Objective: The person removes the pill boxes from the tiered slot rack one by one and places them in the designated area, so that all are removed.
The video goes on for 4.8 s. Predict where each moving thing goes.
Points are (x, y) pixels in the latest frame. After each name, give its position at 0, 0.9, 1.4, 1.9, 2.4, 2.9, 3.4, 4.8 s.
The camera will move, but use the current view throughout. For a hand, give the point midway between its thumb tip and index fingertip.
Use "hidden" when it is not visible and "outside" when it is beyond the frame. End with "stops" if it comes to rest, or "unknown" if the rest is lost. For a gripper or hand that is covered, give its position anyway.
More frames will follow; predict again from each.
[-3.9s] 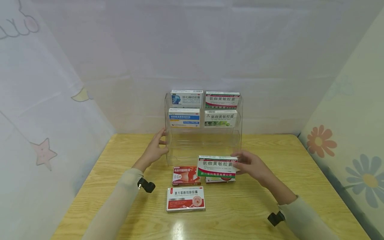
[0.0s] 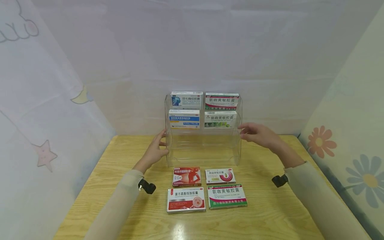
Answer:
white pill box with green circles: (221, 119) (221, 119) (221, 119) (220, 119) (220, 120) (221, 118) (226, 109) (239, 137)
right hand: (234, 132) (232, 114) (229, 111) (226, 112) (226, 116) (227, 113) (233, 105) (248, 133)

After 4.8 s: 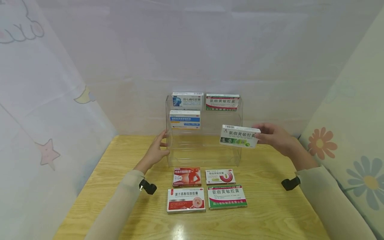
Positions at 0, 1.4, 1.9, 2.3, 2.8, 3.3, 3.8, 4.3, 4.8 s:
white pill box with green circles: (239, 137) (254, 165) (256, 170) (257, 172) (257, 174) (255, 175) stops
right hand: (248, 134) (261, 156) (263, 161) (264, 162) (262, 165) (262, 165) (259, 152) (242, 140) (225, 132)

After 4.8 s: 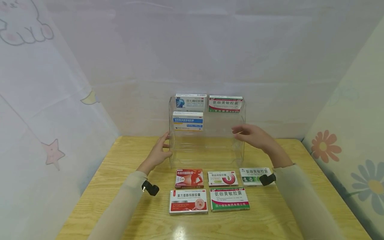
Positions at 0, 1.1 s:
right hand: (228, 133) (206, 118)

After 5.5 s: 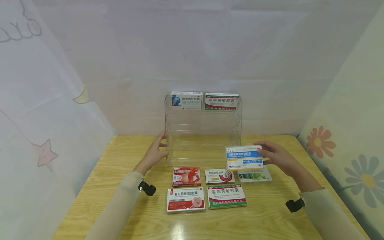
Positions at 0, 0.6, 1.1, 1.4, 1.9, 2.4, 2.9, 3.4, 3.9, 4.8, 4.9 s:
white pill box with blue and orange bands: (244, 157) (257, 174) (266, 182) (268, 188) (268, 192) stops
right hand: (251, 148) (263, 161) (271, 169) (272, 175) (271, 180) (272, 181) (276, 180) (273, 163) (253, 145) (237, 103) (236, 100)

